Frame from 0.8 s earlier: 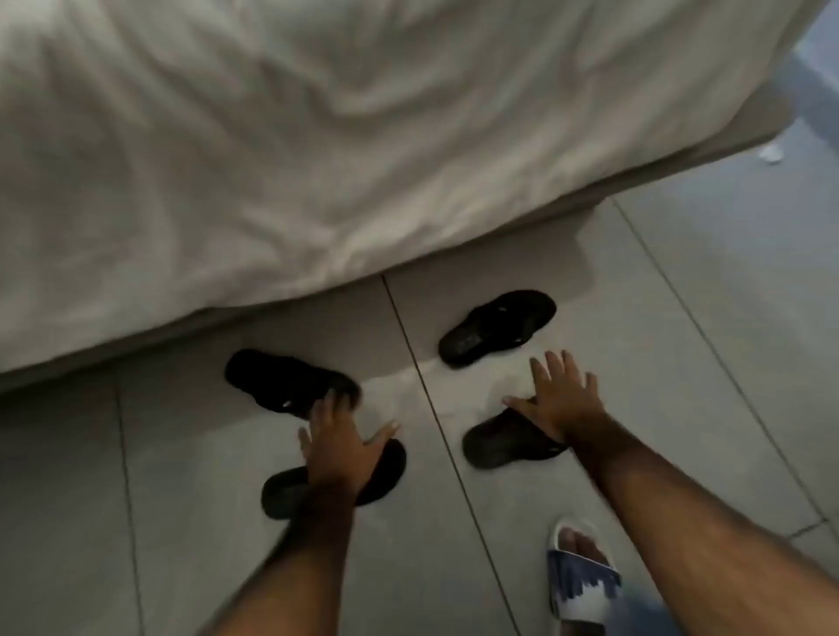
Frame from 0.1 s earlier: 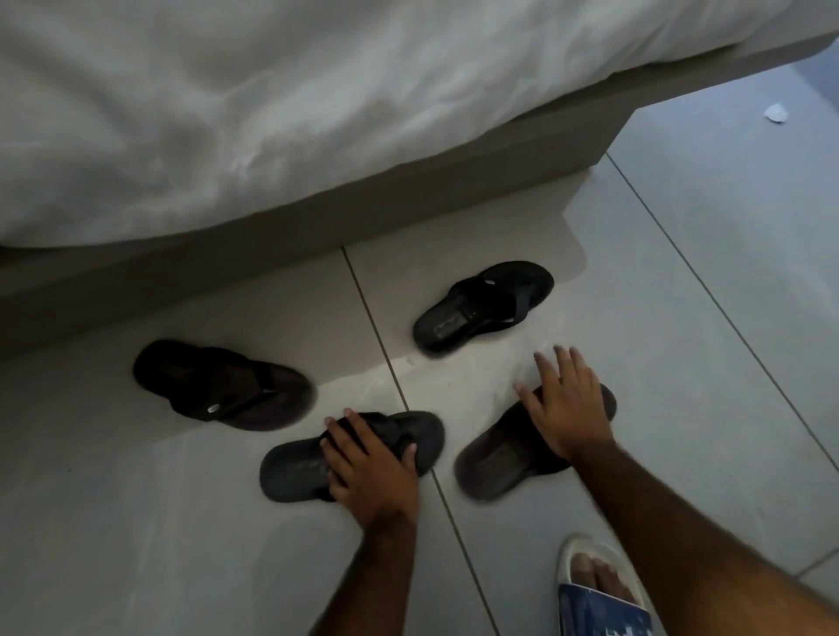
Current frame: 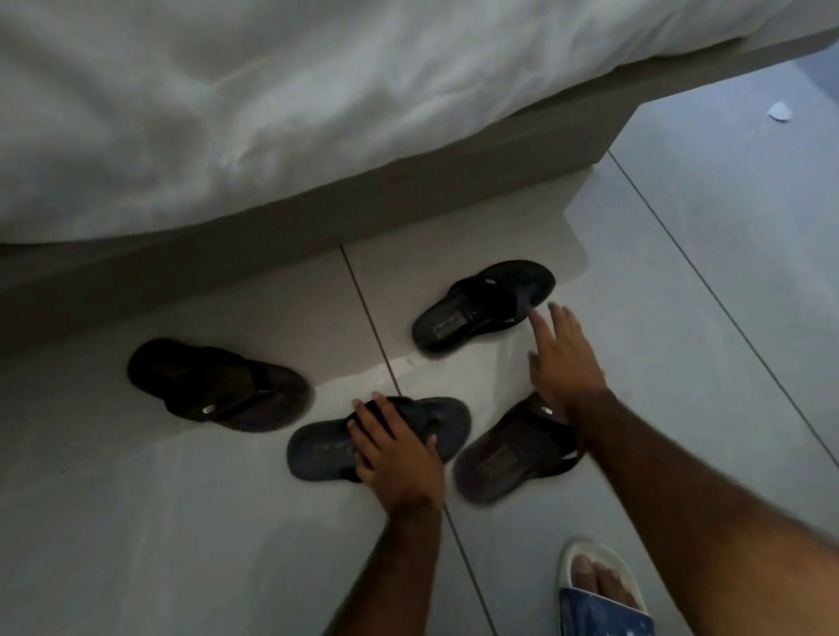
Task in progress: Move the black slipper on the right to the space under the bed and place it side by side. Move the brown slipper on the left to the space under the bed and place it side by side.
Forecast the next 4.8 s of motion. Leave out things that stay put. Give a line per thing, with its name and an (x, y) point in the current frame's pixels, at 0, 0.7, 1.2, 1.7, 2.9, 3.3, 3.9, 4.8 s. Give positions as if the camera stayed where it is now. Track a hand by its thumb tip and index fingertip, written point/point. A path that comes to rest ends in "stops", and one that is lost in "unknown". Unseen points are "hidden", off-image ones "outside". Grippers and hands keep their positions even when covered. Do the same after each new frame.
black slipper: (379, 439) (427, 349) (428, 315) (433, 292) (442, 310) stops
black slipper: (484, 307) (473, 302) (481, 295) (486, 268) (501, 287) stops
brown slipper: (219, 386) (219, 386) (219, 386) (219, 386) (219, 386) (216, 384) (208, 407) (242, 363)
brown slipper: (530, 443) (530, 443) (530, 443) (530, 443) (530, 443) (520, 460) (371, 470) (294, 349)
left hand: (440, 438)/(376, 398) (477, 347)/(440, 324) (456, 329)/(451, 302) (459, 306)/(455, 282) (454, 310)/(434, 284) (287, 375)/(214, 356) (272, 415)/(197, 383) (265, 363)/(253, 338)
right hand: (532, 351)/(535, 307) (476, 341)/(502, 324) (478, 322)/(508, 291) (478, 288)/(509, 263) (519, 311)/(544, 290) (531, 444)/(553, 405) (385, 451)/(422, 450) (298, 371)/(324, 313)

